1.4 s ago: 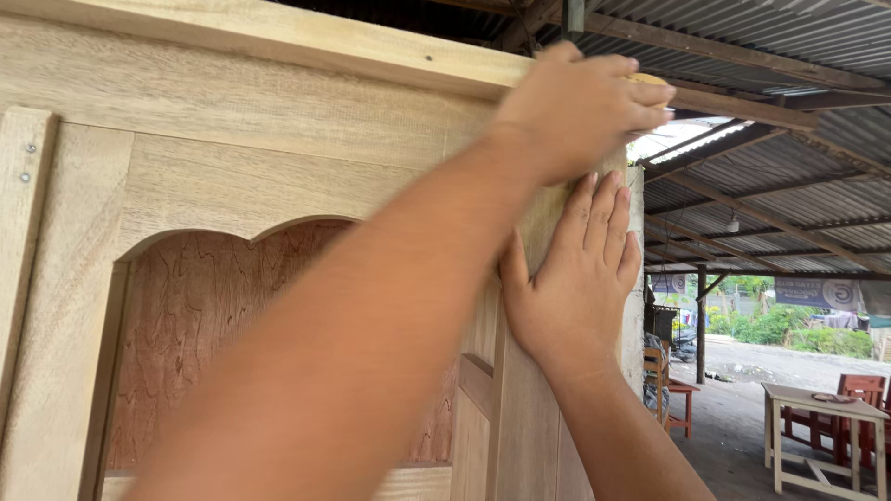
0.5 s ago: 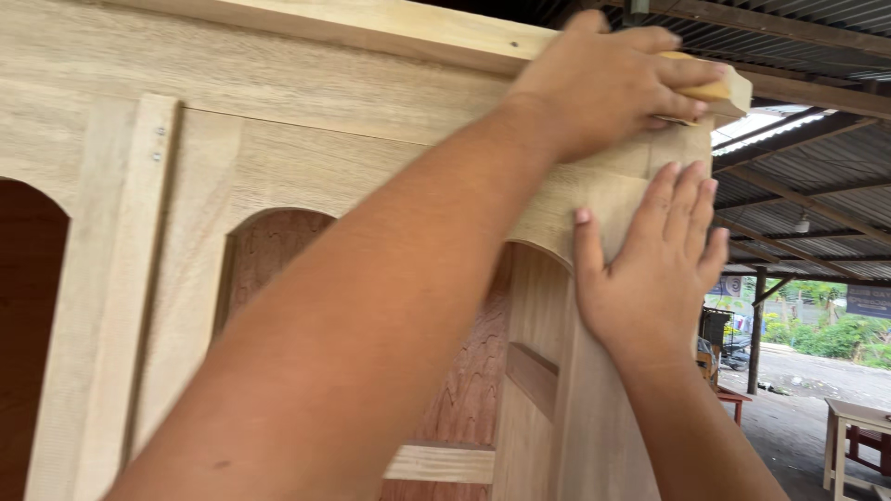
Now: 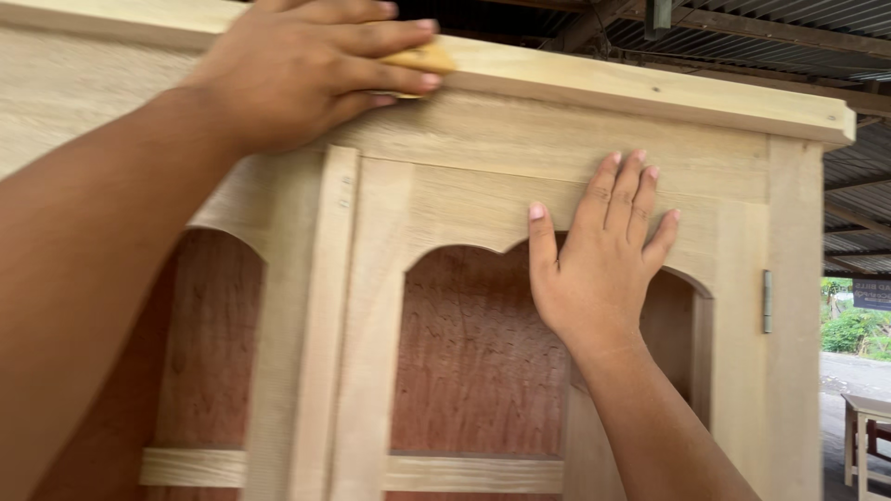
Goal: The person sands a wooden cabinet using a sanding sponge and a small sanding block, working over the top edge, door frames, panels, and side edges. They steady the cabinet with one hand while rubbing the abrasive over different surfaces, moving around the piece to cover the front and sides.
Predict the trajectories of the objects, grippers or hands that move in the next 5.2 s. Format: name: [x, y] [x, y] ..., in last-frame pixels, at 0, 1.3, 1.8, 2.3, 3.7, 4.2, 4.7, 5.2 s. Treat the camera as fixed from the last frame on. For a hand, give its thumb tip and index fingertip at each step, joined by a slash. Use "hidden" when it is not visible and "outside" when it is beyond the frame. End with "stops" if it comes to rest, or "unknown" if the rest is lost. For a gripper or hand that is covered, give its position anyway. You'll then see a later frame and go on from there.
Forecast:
folded yellow and black sandpaper: [415, 61] [731, 103] [394, 66] [631, 84] [367, 43] [516, 52] [627, 59] [164, 9]
left hand: [390, 104]/[426, 83] [685, 150]/[734, 136] [367, 91]/[401, 82] [609, 137]/[643, 120] [361, 92]/[399, 76] [645, 102]/[688, 65] [702, 111]/[757, 84] [167, 20]/outside
right hand: [539, 209]/[619, 161] [602, 219]/[672, 159] [607, 211]/[690, 165] [601, 214]/[687, 169] [595, 200]/[685, 162] [620, 244]/[697, 191] [633, 239]/[709, 197] [283, 195]/[361, 136]

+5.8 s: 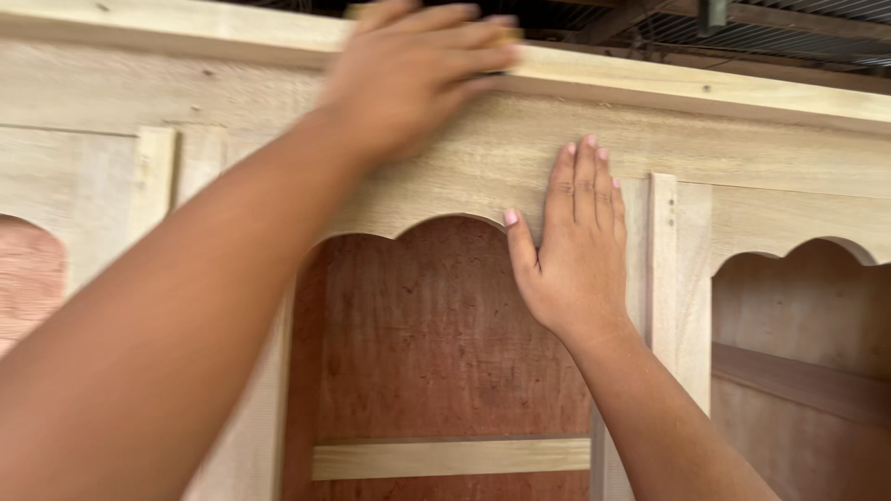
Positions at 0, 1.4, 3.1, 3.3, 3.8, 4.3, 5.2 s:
folded yellow and black sandpaper: [494, 39] [697, 90] hidden [527, 59] outside [558, 31] [518, 36]
left hand: [498, 82]/[516, 48] [670, 135]/[699, 123] unknown
right hand: [516, 209]/[572, 145] [626, 226]/[685, 171] [603, 219]/[658, 168] [524, 216]/[579, 169] [359, 196]/[437, 141] [448, 229]/[499, 161] [398, 211]/[472, 155]

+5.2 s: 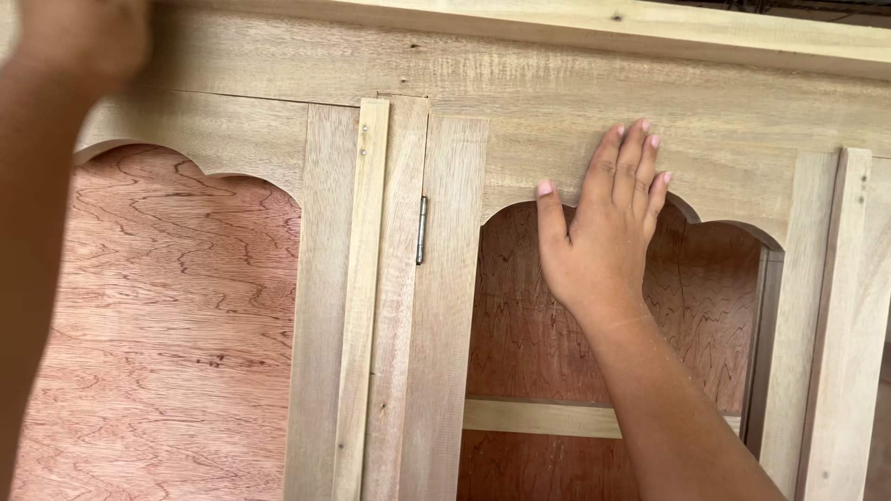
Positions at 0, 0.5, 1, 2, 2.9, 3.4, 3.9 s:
folded yellow and black sandpaper: outside [667, 2] [392, 7] [561, 27] outside outside hidden
left hand: outside [670, 53]/[697, 9] [394, 28]/outside [559, 47]/[582, 26] outside [510, 35]/outside outside
right hand: [545, 181]/[625, 125] [554, 186]/[630, 123] [549, 189]/[627, 126] [505, 169]/[582, 115] [391, 136]/[467, 76] [385, 149]/[478, 79] [387, 137]/[476, 81]

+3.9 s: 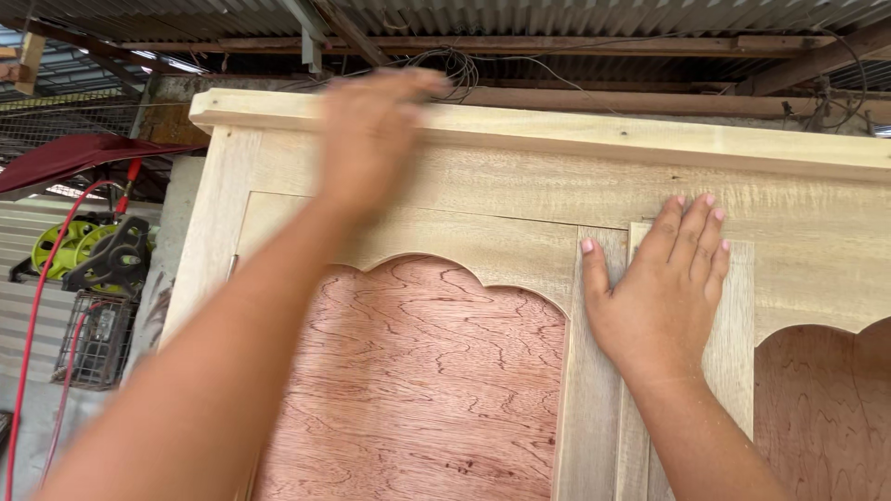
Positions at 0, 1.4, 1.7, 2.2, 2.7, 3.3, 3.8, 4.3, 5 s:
folded yellow and black sandpaper: hidden [449, 110] [546, 128] [408, 125] [327, 119] [233, 112] [326, 98] [328, 199] [521, 229]
left hand: [402, 114]/[433, 101] [448, 145]/[469, 116] [578, 187]/[625, 155] [426, 156]/[453, 135] [642, 153]/[675, 106] [331, 105]/[343, 81] [329, 125]/[339, 101] [376, 191]/[390, 175] [584, 237]/[592, 197]
right hand: [591, 245]/[686, 197] [591, 247]/[688, 200] [593, 246]/[690, 199] [611, 243]/[692, 195] [621, 243]/[702, 196] [497, 231]/[568, 174] [510, 263]/[579, 203] [567, 327]/[630, 264] [569, 425]/[628, 348]

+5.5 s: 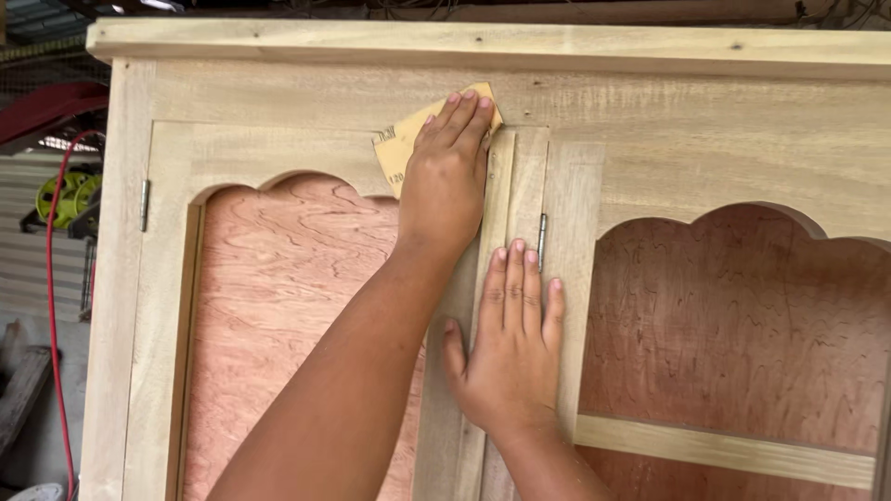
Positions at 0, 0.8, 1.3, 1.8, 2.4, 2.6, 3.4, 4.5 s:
folded yellow and black sandpaper: [425, 136] [583, 298] [579, 105] [575, 99] [577, 109] [580, 92] [749, 111] [546, 137]
left hand: [480, 144]/[483, 108] [522, 256]/[522, 258] [492, 206]/[476, 150] [498, 209]/[483, 150] [498, 211]/[483, 153] [493, 210]/[479, 153] [492, 211]/[480, 154] [473, 213]/[471, 158]
right hand: [453, 320]/[507, 252] [582, 333]/[599, 293] [525, 158]/[532, 111] [531, 150]/[534, 101] [540, 160]/[532, 117] [546, 137]/[544, 99] [691, 126]/[702, 75] [520, 191]/[518, 152]

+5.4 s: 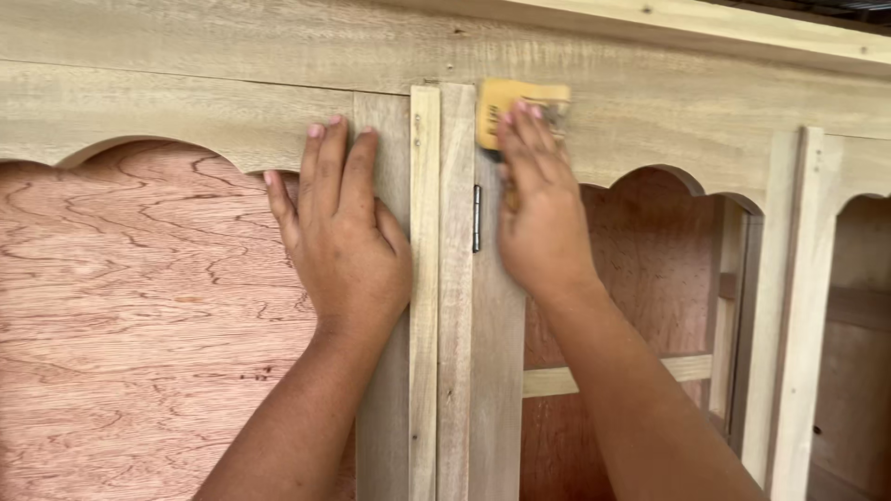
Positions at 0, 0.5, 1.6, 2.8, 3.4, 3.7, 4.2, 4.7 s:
folded yellow and black sandpaper: [521, 114] [542, 132] [569, 169] [583, 189] [570, 186] [591, 186] [601, 182] [620, 182]
left hand: [362, 195]/[367, 135] [413, 194]/[397, 133] [447, 208]/[402, 133] [441, 204]/[395, 133] [498, 246]/[519, 150] [505, 252]/[524, 159] [536, 251]/[555, 165] [564, 246]/[570, 163]
right hand: [506, 159]/[498, 103] [515, 185]/[526, 124] [518, 205]/[577, 157] [587, 168]/[552, 187] [584, 177]/[553, 170] [595, 177]/[570, 170] [629, 163]/[590, 158] [654, 154]/[609, 156]

